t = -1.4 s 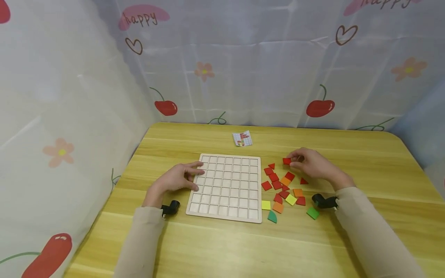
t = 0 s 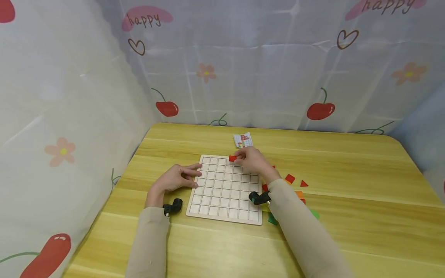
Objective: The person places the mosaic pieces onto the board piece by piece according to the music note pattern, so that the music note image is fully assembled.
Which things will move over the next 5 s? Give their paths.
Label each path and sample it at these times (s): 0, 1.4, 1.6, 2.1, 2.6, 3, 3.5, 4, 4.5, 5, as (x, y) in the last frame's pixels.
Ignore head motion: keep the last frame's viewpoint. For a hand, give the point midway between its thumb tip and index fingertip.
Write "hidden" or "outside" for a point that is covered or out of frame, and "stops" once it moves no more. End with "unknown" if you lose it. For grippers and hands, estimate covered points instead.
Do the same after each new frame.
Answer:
right hand: (237, 159) (234, 160) (237, 159) (252, 160) (275, 164) (294, 168) (306, 179) (306, 183) stops

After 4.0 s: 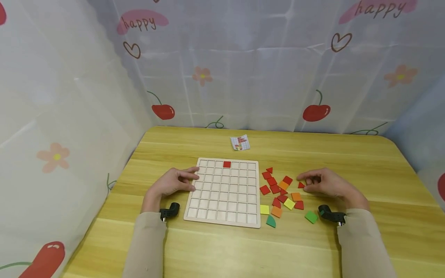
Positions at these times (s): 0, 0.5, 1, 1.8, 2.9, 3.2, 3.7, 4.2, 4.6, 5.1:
red triangle tile: (300, 185) (302, 186) (304, 185) (304, 185) (301, 177) (294, 173) (273, 162) (250, 159) (237, 163) (235, 164)
right hand: (303, 184) (303, 185) (305, 184) (304, 186) (301, 178) (294, 175) (273, 163) (250, 159) (238, 163) (236, 164)

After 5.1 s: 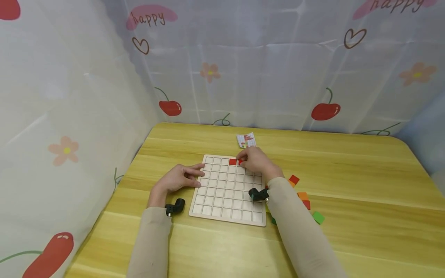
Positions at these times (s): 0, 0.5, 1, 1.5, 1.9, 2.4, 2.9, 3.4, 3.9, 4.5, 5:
red square tile: (294, 180) (294, 180) (294, 180) (294, 180) (294, 181) (299, 182) (297, 180) (288, 171) (268, 165) (243, 166) (233, 167)
right hand: (242, 162) (241, 160) (258, 163) (276, 169) (288, 175) (300, 180) (298, 180) (290, 173) (269, 167) (244, 167) (233, 168)

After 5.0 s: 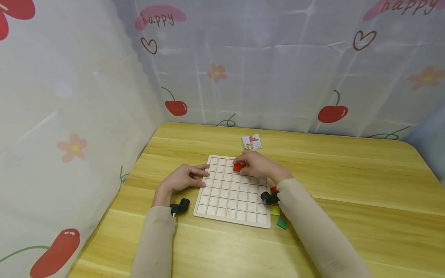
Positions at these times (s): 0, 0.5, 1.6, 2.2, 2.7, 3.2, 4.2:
red square tile: (278, 176) (278, 176) (278, 176) (281, 177) (288, 178) stops
right hand: (238, 169) (238, 169) (263, 167) (280, 176) (289, 178) stops

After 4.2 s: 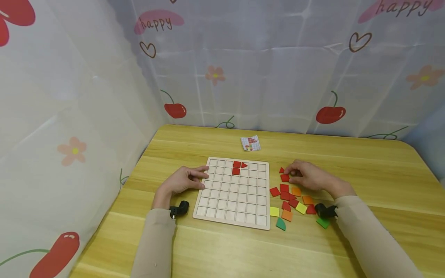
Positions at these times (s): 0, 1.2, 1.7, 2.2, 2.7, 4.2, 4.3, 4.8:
red square tile: (284, 178) (254, 163) (247, 167) (245, 171) stops
right hand: (289, 178) (259, 165) (252, 168) (249, 172) (249, 173) (285, 173) stops

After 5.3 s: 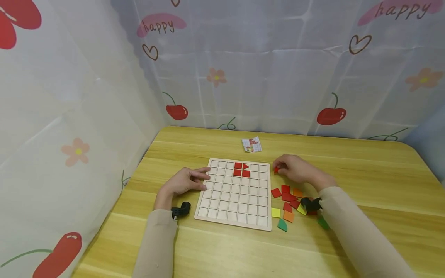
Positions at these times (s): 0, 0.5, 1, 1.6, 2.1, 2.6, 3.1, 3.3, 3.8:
red triangle tile: (277, 170) (261, 169) (256, 173) stops
red square tile: (286, 188) (286, 188) (286, 188) (286, 188) (286, 188) (286, 188) (285, 188) (287, 185) (293, 181)
right hand: (278, 170) (262, 170) (257, 174) (255, 174) (261, 173) (274, 182) (285, 185) (288, 182) (297, 182)

